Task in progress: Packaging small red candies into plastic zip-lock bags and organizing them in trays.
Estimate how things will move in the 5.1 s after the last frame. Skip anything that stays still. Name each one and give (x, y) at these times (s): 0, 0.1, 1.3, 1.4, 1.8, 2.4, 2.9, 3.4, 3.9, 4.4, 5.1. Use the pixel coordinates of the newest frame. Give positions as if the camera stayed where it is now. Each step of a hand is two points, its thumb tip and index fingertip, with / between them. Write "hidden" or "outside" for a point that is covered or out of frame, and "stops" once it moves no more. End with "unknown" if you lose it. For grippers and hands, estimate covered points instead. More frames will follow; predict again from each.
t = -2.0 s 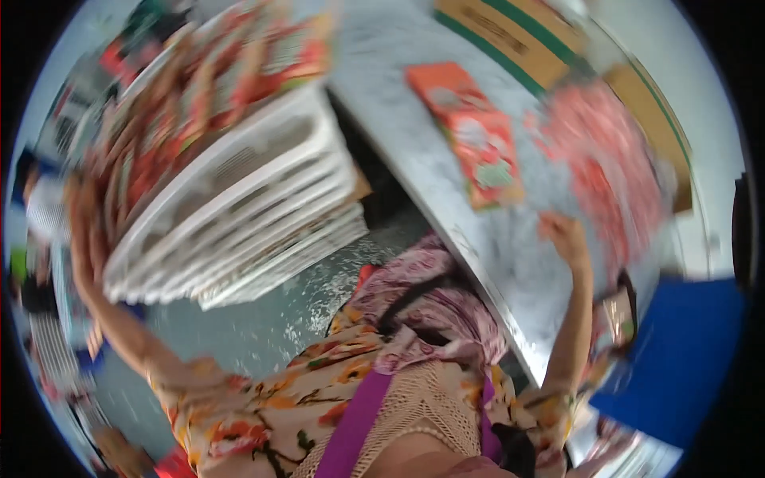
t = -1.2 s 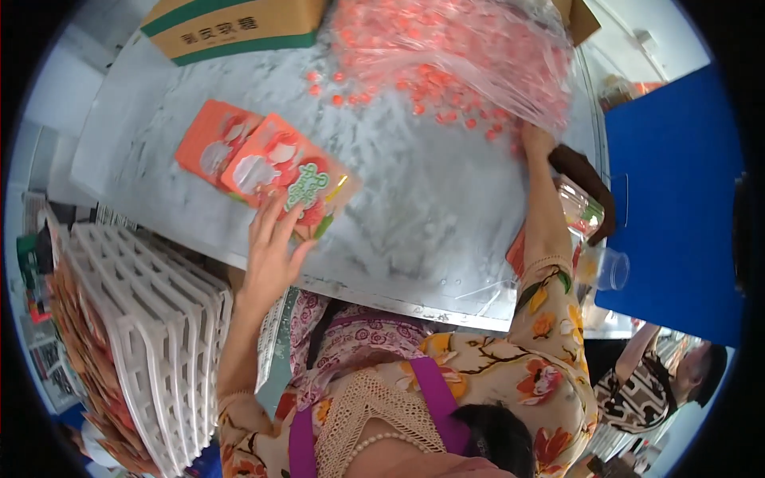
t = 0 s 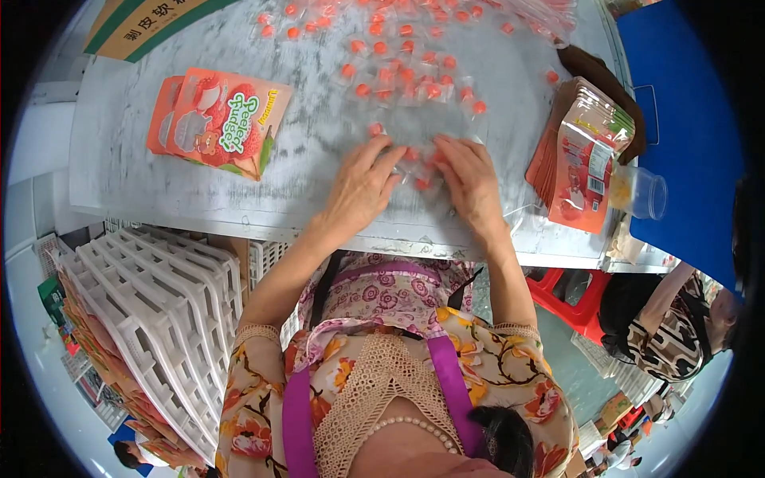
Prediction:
handful of wrapped red candies: (412, 158) (417, 166) (421, 174) (420, 175) (410, 188) (414, 189) (391, 200) stops
small bunch of wrapped red candies: hidden hidden hidden hidden hidden (482, 171) (480, 160) (478, 139) (474, 186) stops
left hand: (393, 175)/(400, 145) (398, 182)/(406, 152) (394, 185)/(411, 142) (402, 179)/(423, 145) (396, 189)/(408, 164) (424, 186)/(435, 172) (427, 93)/(436, 80) (436, 138)/(449, 106) (369, 96)/(376, 66) (356, 126)/(353, 94) (338, 123)/(354, 94)
right hand: (444, 164)/(441, 140) (460, 168)/(458, 147) (459, 207)/(452, 171) (461, 210)/(453, 177) (442, 220)/(436, 193) (486, 174)/(485, 148) (512, 125)/(502, 103) (490, 126)/(474, 106) (474, 118)/(459, 96) (429, 95)/(404, 75) (432, 92)/(424, 77)

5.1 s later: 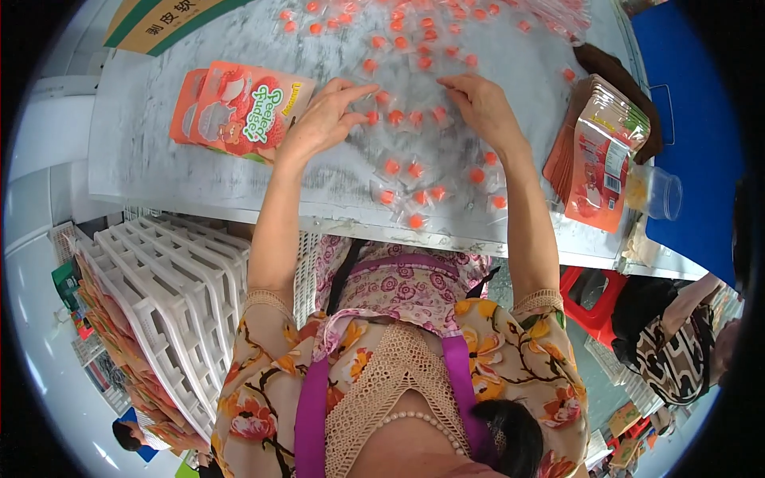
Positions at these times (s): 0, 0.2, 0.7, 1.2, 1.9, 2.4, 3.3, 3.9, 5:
red candy pouch: (251, 111) (251, 111) (251, 111) (251, 111) (249, 106) (259, 119) (262, 118) (237, 129) (303, 129)
handful of wrapped red candies: (411, 192) (411, 192) (411, 192) (413, 175) (417, 167) (428, 164) (428, 164) (432, 175) (430, 116)
left hand: (360, 116)/(376, 89) (373, 122)/(385, 89) (360, 79)/(367, 54) (399, 141)/(405, 101) (296, 137)/(282, 111) (300, 145)/(285, 147) (225, 152)/(236, 127) (228, 159)/(227, 134) (323, 146)/(332, 119)
right hand: (452, 88)/(444, 74) (455, 102)/(443, 89) (445, 74)/(428, 60) (453, 128)/(435, 109) (378, 221)/(379, 164) (328, 157)/(306, 140) (343, 218)/(323, 188) (387, 173)/(402, 135) (430, 78)/(435, 63)

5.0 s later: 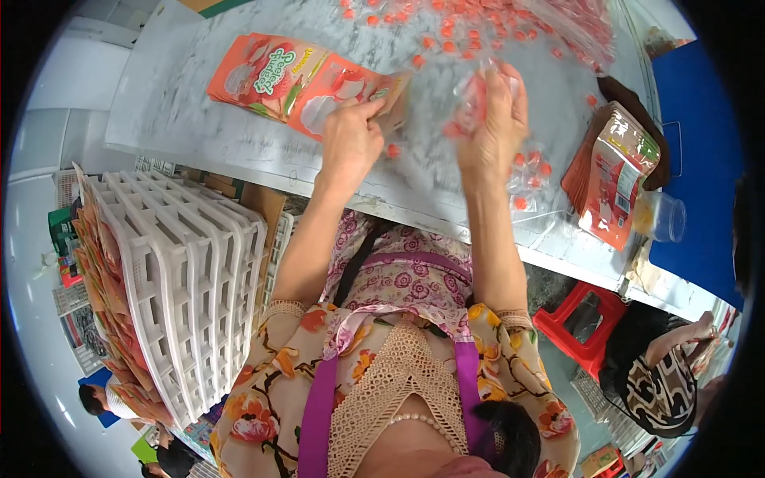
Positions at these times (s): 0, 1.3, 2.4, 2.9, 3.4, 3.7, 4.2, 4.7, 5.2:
red candy pouch: (353, 100) (353, 77) (345, 74) (378, 93) (455, 105) (479, 98) (452, 109) (447, 112) (423, 71)
handful of wrapped red candies: (478, 102) (405, 99) hidden hidden hidden hidden hidden hidden hidden
small bunch of wrapped red candies: (530, 177) (530, 177) (530, 177) (523, 164) (573, 154) (544, 92) (501, 92) hidden hidden
left hand: (366, 123)/(379, 101) (378, 79)/(382, 70) (321, 61)/(325, 52) (355, 76)/(360, 64) (436, 87)/(442, 75) (469, 80)/(475, 75) (468, 70)/(468, 65) (456, 62)/(462, 55) (407, 38)/(412, 19)
right hand: (481, 73)/(484, 64) (393, 96)/(386, 75) (404, 164)/(398, 145) (490, 180)/(511, 144) (564, 133)/(565, 133) (567, 73)/(542, 65) (497, 89)/(492, 65) (482, 72)/(511, 32) (436, 183)/(436, 174)

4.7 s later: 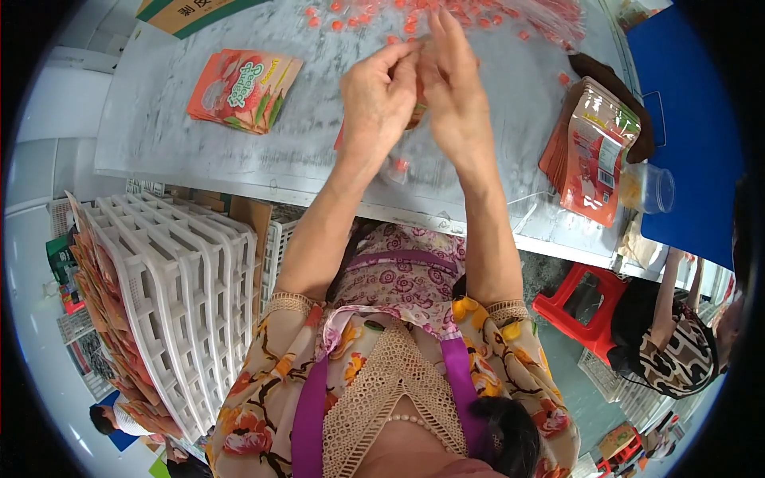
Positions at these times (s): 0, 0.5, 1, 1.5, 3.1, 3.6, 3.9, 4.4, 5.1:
red candy pouch: (406, 105) (376, 68) (340, 84) (331, 110) (344, 172) (285, 177) (248, 214) (71, 233) (77, 260)
wrapped red candy: (400, 166) (401, 174) (377, 185) hidden hidden hidden hidden hidden hidden
left hand: (413, 55)/(419, 48) (359, 38)/(365, 20) (311, 53)/(311, 21) (317, 79)/(311, 49) (347, 139)/(336, 131) (288, 154)/(275, 148) (220, 189)/(191, 167) (83, 273)/(70, 261) (141, 213)/(118, 203)
right hand: (435, 61)/(462, 18) (412, 176)/(411, 168) (393, 189)/(385, 173) (359, 101)/(357, 52) (358, 136)/(363, 117) (315, 142)/(324, 114) (295, 137)/(303, 108) (71, 164)/(79, 139) (134, 180)/(136, 164)

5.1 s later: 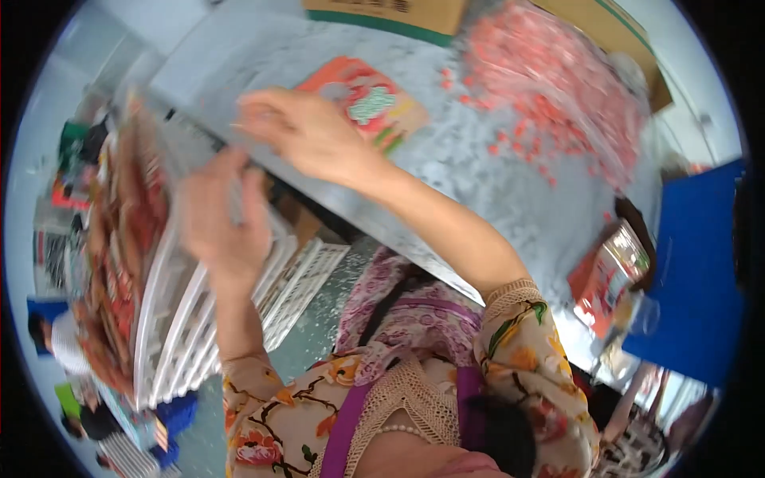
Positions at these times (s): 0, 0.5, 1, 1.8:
cluster of wrapped red candies: hidden (537, 160) (517, 229) (510, 222)
left hand: (254, 167)/(240, 140) (374, 163)/(381, 133) (366, 146)/(374, 137) (371, 150)/(379, 134)
right hand: (257, 128)/(261, 113) (532, 161)/(534, 151) (580, 237)/(576, 226) (499, 234)/(509, 205)

